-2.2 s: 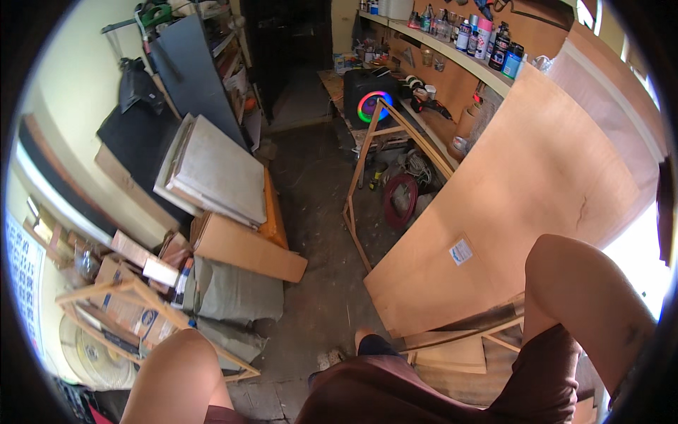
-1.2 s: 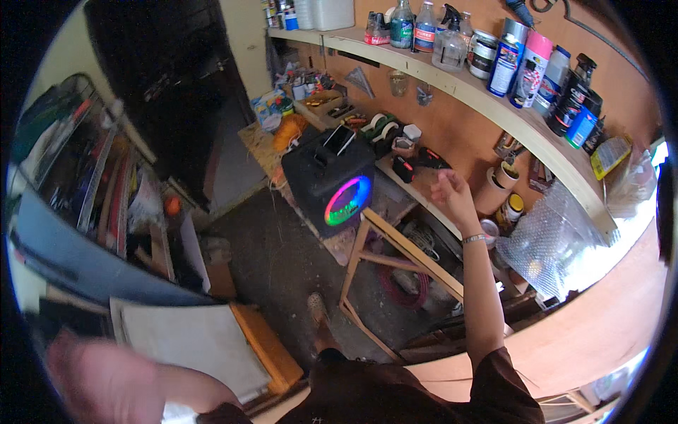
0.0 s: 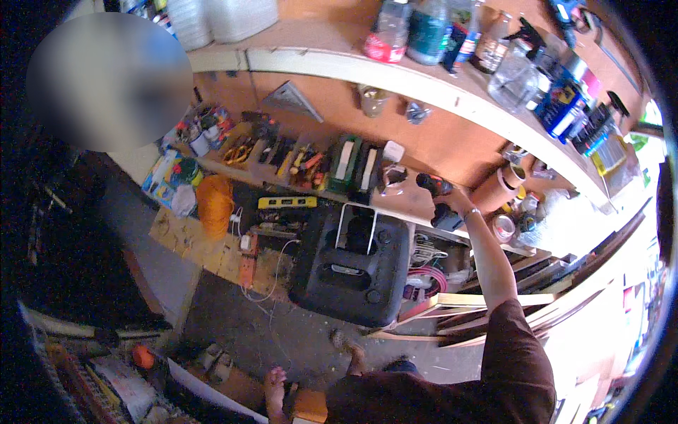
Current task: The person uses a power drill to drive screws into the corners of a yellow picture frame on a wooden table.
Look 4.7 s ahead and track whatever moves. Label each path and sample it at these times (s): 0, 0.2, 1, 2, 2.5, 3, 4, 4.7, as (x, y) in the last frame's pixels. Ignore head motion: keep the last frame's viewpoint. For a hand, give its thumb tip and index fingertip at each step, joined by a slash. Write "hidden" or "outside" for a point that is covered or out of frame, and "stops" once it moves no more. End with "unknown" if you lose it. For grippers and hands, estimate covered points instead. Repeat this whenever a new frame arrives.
black and red cordless drill: (438, 191) (465, 205) (548, 374) (566, 415) (578, 419) (586, 413) stops
left hand: (284, 371)/(287, 368) (335, 371)/(340, 369) (567, 375)/(565, 359) (577, 413)/(576, 410) unknown
right hand: (438, 201)/(441, 198) (472, 228)/(472, 218) (540, 386)/(536, 378) (560, 417)/(560, 415) (573, 418)/(571, 418) (589, 409)/(588, 408) (589, 408)/(586, 411) (594, 405)/(592, 407)

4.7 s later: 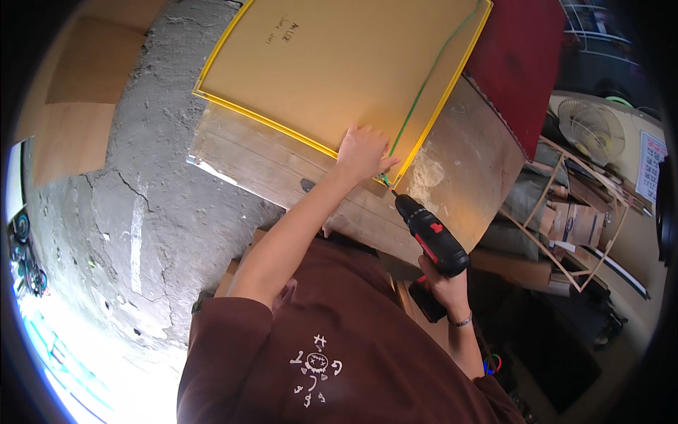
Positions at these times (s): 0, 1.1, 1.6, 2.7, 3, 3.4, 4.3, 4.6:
black and red cordless drill: (434, 242) (425, 238) (419, 235) (416, 230) (415, 231) (415, 233) (422, 248) (425, 254)
right hand: (422, 261)/(425, 251) (413, 255)/(417, 249) (431, 249)/(433, 231) (436, 238)/(440, 223) (435, 239)/(439, 225) (436, 242)/(438, 227) (439, 263)/(442, 244) (431, 274)/(437, 255)

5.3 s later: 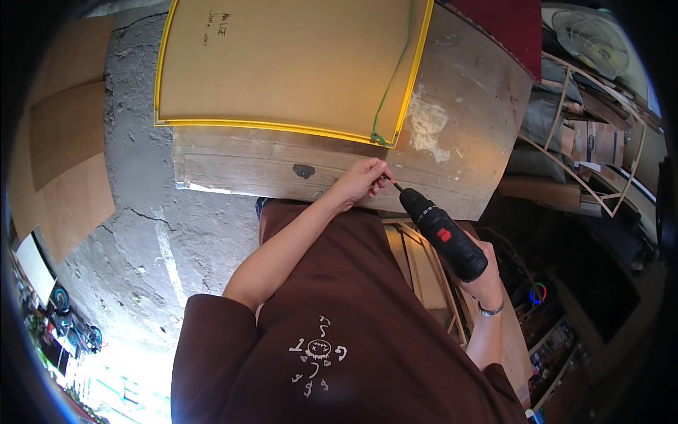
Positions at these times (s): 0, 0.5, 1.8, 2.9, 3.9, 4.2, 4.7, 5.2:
black and red cordless drill: (446, 237) (445, 225) (430, 191) (429, 191) (456, 188) (451, 186) (447, 181) (450, 173)
left hand: (383, 162)/(390, 174) (376, 158)/(380, 167) (383, 151)/(390, 157) (375, 147)/(385, 142) (388, 129)/(382, 129) (386, 127)/(378, 129) (386, 130)/(383, 128) (394, 136)/(399, 127)
right hand: (446, 257)/(447, 231) (442, 246)/(445, 222) (445, 211)/(449, 191) (439, 210)/(448, 194) (462, 210)/(464, 190) (456, 208)/(458, 186) (461, 202)/(460, 177) (465, 192)/(464, 170)

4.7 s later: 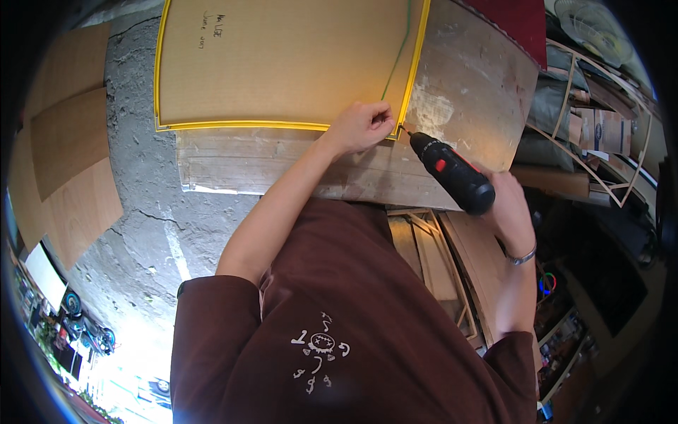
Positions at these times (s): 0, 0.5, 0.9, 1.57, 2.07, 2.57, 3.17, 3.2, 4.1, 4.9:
black and red cordless drill: (453, 174) (456, 166) (454, 169) (452, 175) (495, 223) (400, 204) (221, 173) (216, 173) (190, 168) (181, 158)
left hand: (390, 123)/(387, 121) (399, 129)/(404, 120) (399, 131)/(399, 123) (404, 130)/(398, 123) (363, 100)/(365, 119) (254, 161)/(265, 173) (194, 131)/(207, 132) (194, 130)/(206, 131) (181, 131)/(189, 135) (178, 124)/(184, 116)
right hand: (469, 196)/(467, 170) (472, 186)/(471, 163) (473, 189)/(470, 164) (473, 197)/(472, 174) (482, 245)/(488, 236) (395, 235)/(403, 222) (218, 204)/(232, 194) (214, 205)/(228, 195) (196, 190)/(199, 165) (187, 172)/(189, 147)

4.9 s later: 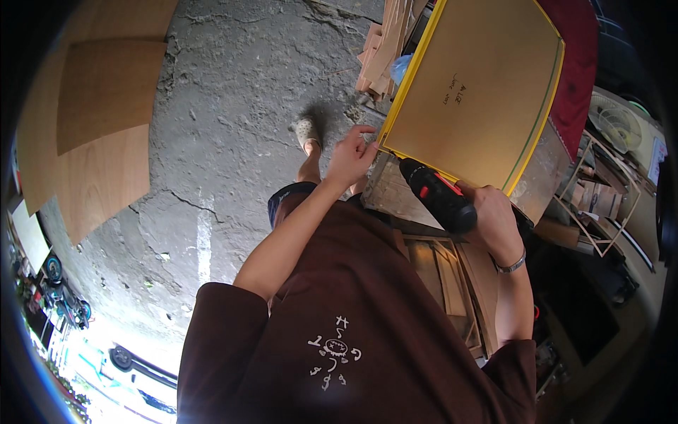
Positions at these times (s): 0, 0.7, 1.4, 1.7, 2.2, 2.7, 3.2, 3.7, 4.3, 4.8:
black and red cordless drill: (440, 197) (437, 199) (447, 205) (456, 206) (438, 192) (436, 187) (428, 177) (431, 177) (428, 179) (436, 201)
left hand: (376, 144)/(374, 136) (390, 157)/(394, 149) (392, 156)/(390, 150) (388, 155)/(383, 154) (380, 138)/(376, 136) (383, 140)/(377, 134) stops
right hand: (456, 213)/(457, 195) (459, 219)/(456, 192) (460, 225)/(469, 208) (466, 229)/(474, 211) (450, 216)/(451, 194) (449, 211)/(452, 189) (457, 192)/(451, 171) (456, 192)/(452, 173) (454, 196)/(449, 176) (456, 222)/(455, 201)

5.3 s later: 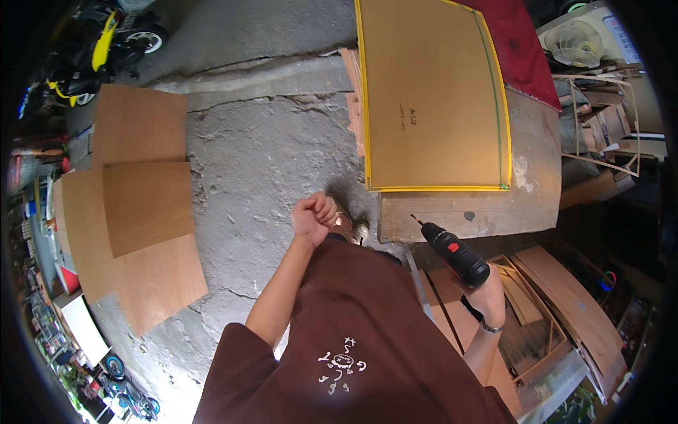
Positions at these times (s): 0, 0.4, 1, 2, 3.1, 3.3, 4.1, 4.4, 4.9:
black and red cordless drill: (457, 254) (426, 241) (337, 95) (381, 3) outside outside outside stops
left hand: (314, 192)/(314, 207) (302, 181)/(300, 205) (236, 86)/(229, 103) (338, 15)/(338, 22) (361, 10)/(359, 18) (361, 11)/(361, 18) (363, 14)/(360, 20) (359, 7)/(357, 5) (360, 5)/(359, 7)
right hand: (452, 278)/(459, 267) (426, 264)/(433, 247) (330, 117)/(350, 114) (373, 5)/(385, 10) outside outside outside stops

